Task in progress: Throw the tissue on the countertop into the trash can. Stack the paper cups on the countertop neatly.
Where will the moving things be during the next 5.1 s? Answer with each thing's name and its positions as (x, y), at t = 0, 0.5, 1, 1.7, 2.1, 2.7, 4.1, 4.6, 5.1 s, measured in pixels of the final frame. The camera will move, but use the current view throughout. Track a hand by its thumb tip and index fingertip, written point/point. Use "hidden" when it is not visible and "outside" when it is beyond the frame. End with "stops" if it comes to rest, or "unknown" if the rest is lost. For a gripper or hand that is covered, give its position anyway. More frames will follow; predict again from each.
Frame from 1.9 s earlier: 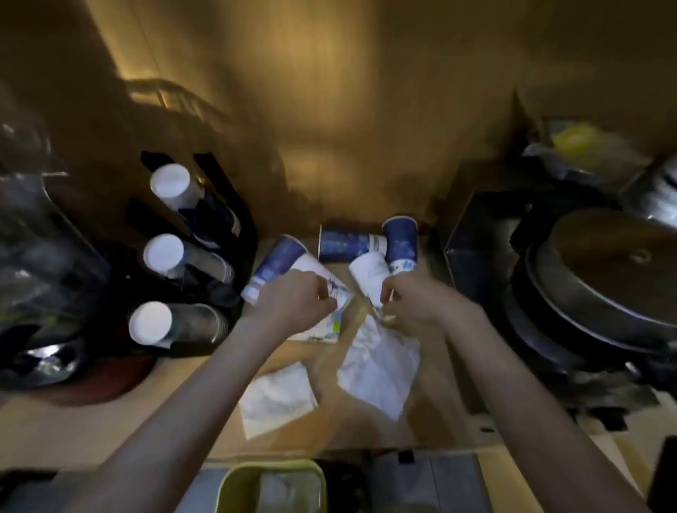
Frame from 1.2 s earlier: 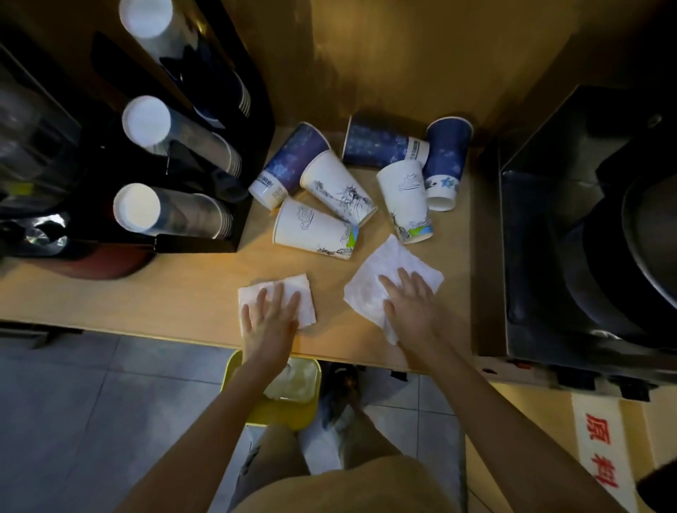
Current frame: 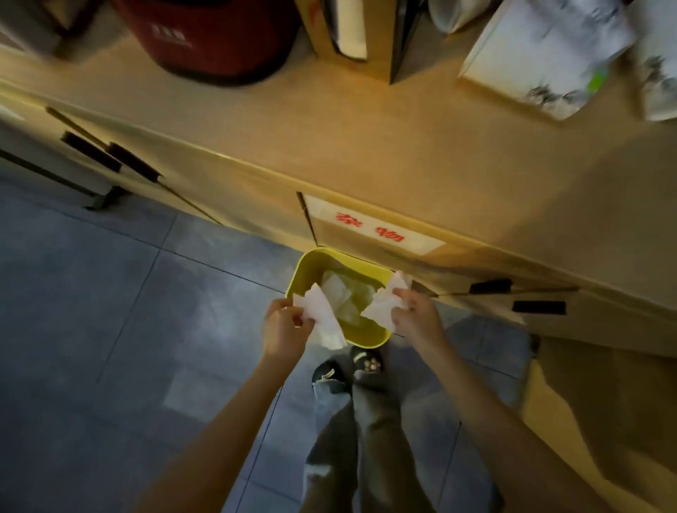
folded white tissue: (322, 314) (331, 303) (327, 291) (336, 296) stops
large white tissue: (386, 304) (361, 307) (350, 299) (364, 304) stops
white printed paper cup: (534, 61) (534, 61) (534, 61) (534, 61) (534, 61) (541, 67) outside outside (622, 50)
white printed paper cup: (592, 21) (592, 21) (592, 21) (592, 21) (592, 21) outside (595, 74) (629, 86) (630, 81)
left hand: (309, 321)/(303, 322) (321, 309)/(324, 299) (343, 307)/(334, 293) (378, 209)/(365, 221) (550, 22)/(536, 16) (507, 79)/outside outside outside outside
right hand: (394, 310)/(389, 291) (367, 311)/(364, 304) (359, 303)/(356, 293) (394, 207)/(390, 213) outside outside (584, 101)/(624, 59) (590, 82)/(608, 69) (586, 112)/(618, 64)

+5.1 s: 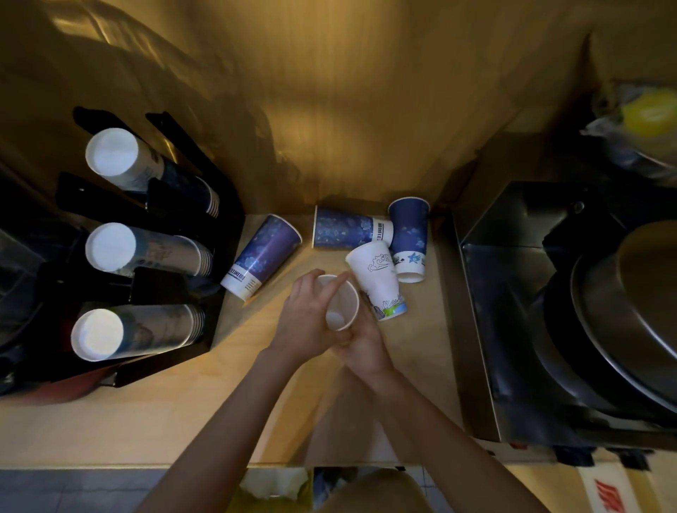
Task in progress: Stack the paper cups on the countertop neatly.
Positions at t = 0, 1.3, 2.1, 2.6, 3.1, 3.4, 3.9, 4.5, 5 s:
white printed paper cup: (338, 303) (313, 306) (389, 311) hidden hidden hidden hidden hidden hidden
white printed paper cup: (345, 326) (325, 335) (388, 321) (450, 324) (440, 302) stops
white paper cup with green and blue base: (377, 279) (348, 280) (394, 288) (448, 306) hidden hidden hidden hidden hidden
tall blue paper cup: (261, 256) (261, 256) (261, 256) (261, 256) (261, 256) (261, 256) (276, 240) (284, 234) (331, 260)
tall blue paper cup: (350, 230) (350, 230) (350, 230) (350, 230) (350, 230) (350, 230) (349, 226) (348, 203) (382, 170)
left hand: (352, 337)/(343, 272) (348, 335)/(305, 269) (402, 324)/(378, 252) (457, 342)/(441, 275) (394, 285)/(396, 250) (320, 231)/(310, 221) (291, 248)/(260, 206) (302, 246)/(273, 202) (344, 286)/(317, 242)
right hand: (334, 343)/(343, 307) (326, 330)/(359, 277) (414, 281)/(414, 265) (471, 304)/(474, 289) (428, 242)/(438, 240) (368, 212)/(374, 200) (323, 247)/(331, 194) (329, 202)/(357, 177) (373, 155)/(409, 123)

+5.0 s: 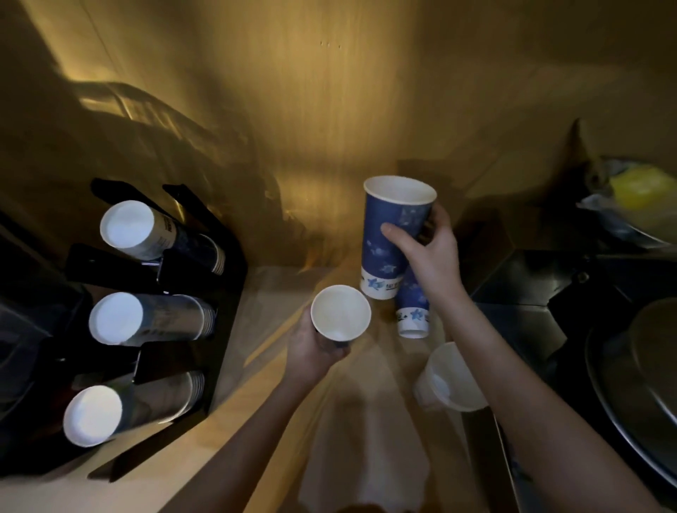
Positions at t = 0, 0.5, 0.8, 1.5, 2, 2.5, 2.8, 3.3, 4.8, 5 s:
tall blue paper cup: (337, 320) (334, 331) (329, 340) (335, 344) (334, 348) (335, 344) (333, 346) (332, 345) outside outside
tall blue paper cup: (390, 237) (350, 259) (348, 290) (337, 315) (337, 317) (337, 315) (320, 326) hidden hidden hidden
tall blue paper cup: (413, 307) (413, 307) (413, 307) (373, 292) (373, 296) (377, 229) (352, 267) (335, 312) hidden hidden
left hand: (352, 350)/(324, 303) (353, 352)/(324, 304) (350, 352)/(320, 306) (350, 353)/(321, 306) (348, 353)/(319, 306) (349, 354)/(321, 309) (354, 359)/(325, 312) (352, 358)/(320, 310) outside outside
right hand: (384, 228)/(416, 196) (339, 281)/(391, 213) (335, 327)/(382, 253) (378, 260)/(381, 278) (355, 301)/(373, 300) (367, 248)/(390, 218) (335, 311)/(370, 254) (333, 332)/(348, 288) (32, 249)/(67, 149) (33, 250)/(73, 148)

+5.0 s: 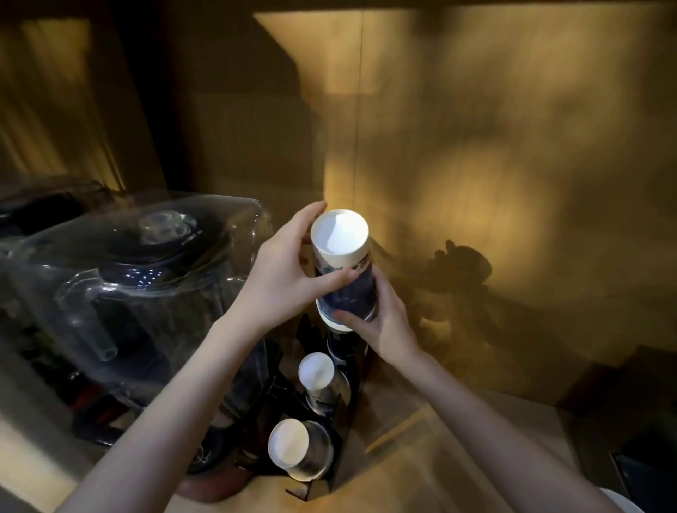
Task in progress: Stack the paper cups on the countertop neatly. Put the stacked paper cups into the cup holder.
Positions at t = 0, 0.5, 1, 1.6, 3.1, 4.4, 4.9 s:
white printed paper cup: (621, 502) (621, 502) (621, 502) (621, 502) outside (339, 395) (254, 437)
tall blue paper cup: (344, 268) (340, 281) (344, 303) (340, 312) stops
left hand: (357, 271)/(328, 200) (346, 285)/(332, 234) (351, 312)/(338, 271) (346, 324)/(334, 285) outside (331, 463)/(317, 379) (239, 485)/(239, 368)
right hand: (332, 313)/(356, 262) (326, 316)/(353, 274) (342, 319)/(361, 282) (348, 322)/(356, 290) outside (316, 456)/(346, 391) (259, 479)/(303, 408)

